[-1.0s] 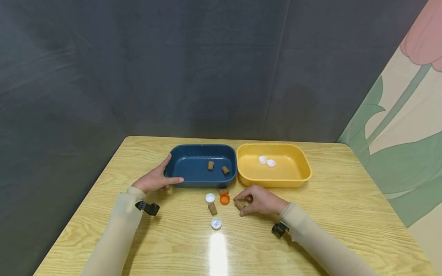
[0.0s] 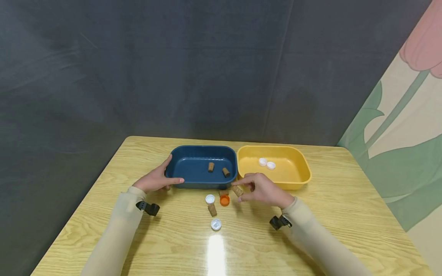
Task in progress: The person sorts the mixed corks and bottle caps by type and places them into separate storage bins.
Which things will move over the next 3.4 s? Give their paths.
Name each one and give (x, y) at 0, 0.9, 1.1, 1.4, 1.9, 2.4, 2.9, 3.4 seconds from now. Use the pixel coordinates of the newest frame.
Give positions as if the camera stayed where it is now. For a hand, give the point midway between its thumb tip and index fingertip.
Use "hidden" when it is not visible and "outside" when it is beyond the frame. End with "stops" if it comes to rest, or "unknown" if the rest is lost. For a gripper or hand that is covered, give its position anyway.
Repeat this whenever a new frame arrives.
brown cork: (238, 190) (221, 155) (216, 151) (211, 149) (209, 151) (212, 156) (211, 154) (215, 162)
right hand: (239, 194) (222, 158) (218, 154) (213, 152) (211, 154) (215, 158) stops

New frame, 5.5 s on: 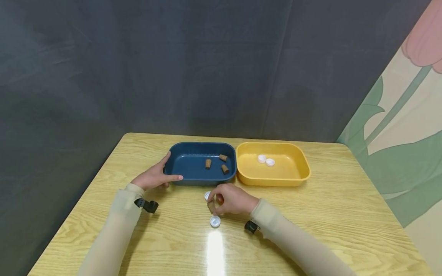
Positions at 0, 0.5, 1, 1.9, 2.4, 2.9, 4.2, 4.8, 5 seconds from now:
brown cork: (211, 207) (213, 206) (214, 206) (223, 199) (235, 182) (250, 164) (257, 144) (251, 145) (248, 146)
left hand: (180, 164) (180, 164) (180, 164) (173, 159) stops
right hand: (215, 209) (217, 209) (218, 210) (226, 202) (238, 185) (254, 169) (261, 147) (255, 148) (251, 149)

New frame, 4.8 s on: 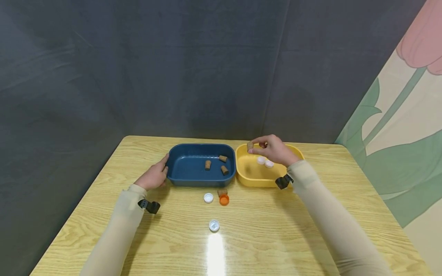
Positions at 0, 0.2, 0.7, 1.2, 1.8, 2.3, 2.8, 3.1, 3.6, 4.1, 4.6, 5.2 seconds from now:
brown cork: (250, 146) (247, 147) (235, 151) (223, 154) (218, 158) (216, 161) (217, 162) (215, 170) hidden hidden hidden hidden
right hand: (254, 149) (250, 150) (238, 154) (227, 157) (221, 162) (220, 165) (222, 167) (223, 164) (217, 173) (218, 216) (219, 228) (218, 229)

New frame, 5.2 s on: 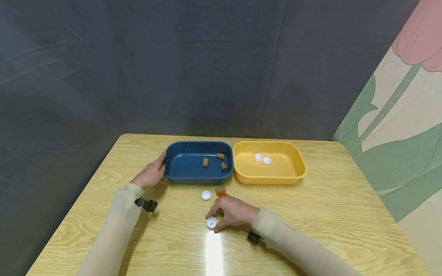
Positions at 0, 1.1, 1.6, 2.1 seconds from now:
white bottle cap: (211, 222) (241, 182) (261, 156) (266, 143)
right hand: (215, 226) (244, 186) (265, 159) (270, 146)

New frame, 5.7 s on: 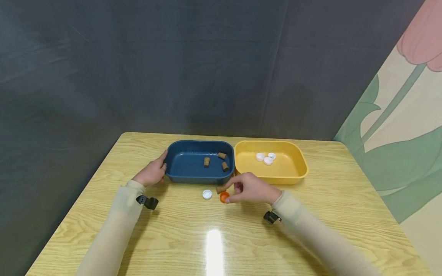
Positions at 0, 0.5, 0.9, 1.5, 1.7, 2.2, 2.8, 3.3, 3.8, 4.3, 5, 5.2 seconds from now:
orange bottle cap: (224, 197) (224, 197) (224, 197) (225, 198) (226, 198) (227, 198) (234, 187) (247, 172) (258, 160) (264, 151) (267, 147) (270, 148)
right hand: (229, 197) (229, 201) (226, 201) (226, 202) (226, 202) (228, 202) (237, 191) (249, 176) (261, 164) (267, 155) (271, 149) (273, 150)

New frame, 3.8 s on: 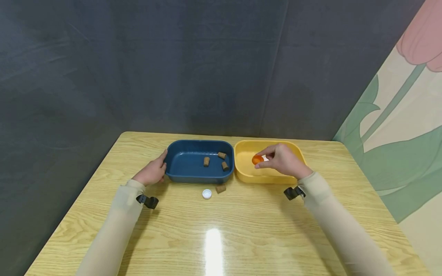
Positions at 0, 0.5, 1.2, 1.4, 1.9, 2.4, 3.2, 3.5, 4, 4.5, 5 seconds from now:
orange bottle cap: (258, 159) (264, 151) (266, 147) (269, 148) (275, 149) (276, 152) (280, 162) stops
right hand: (261, 164) (267, 154) (270, 149) (273, 150) (278, 152) (279, 156) (272, 153) (258, 161) (232, 190) (224, 196) (226, 197)

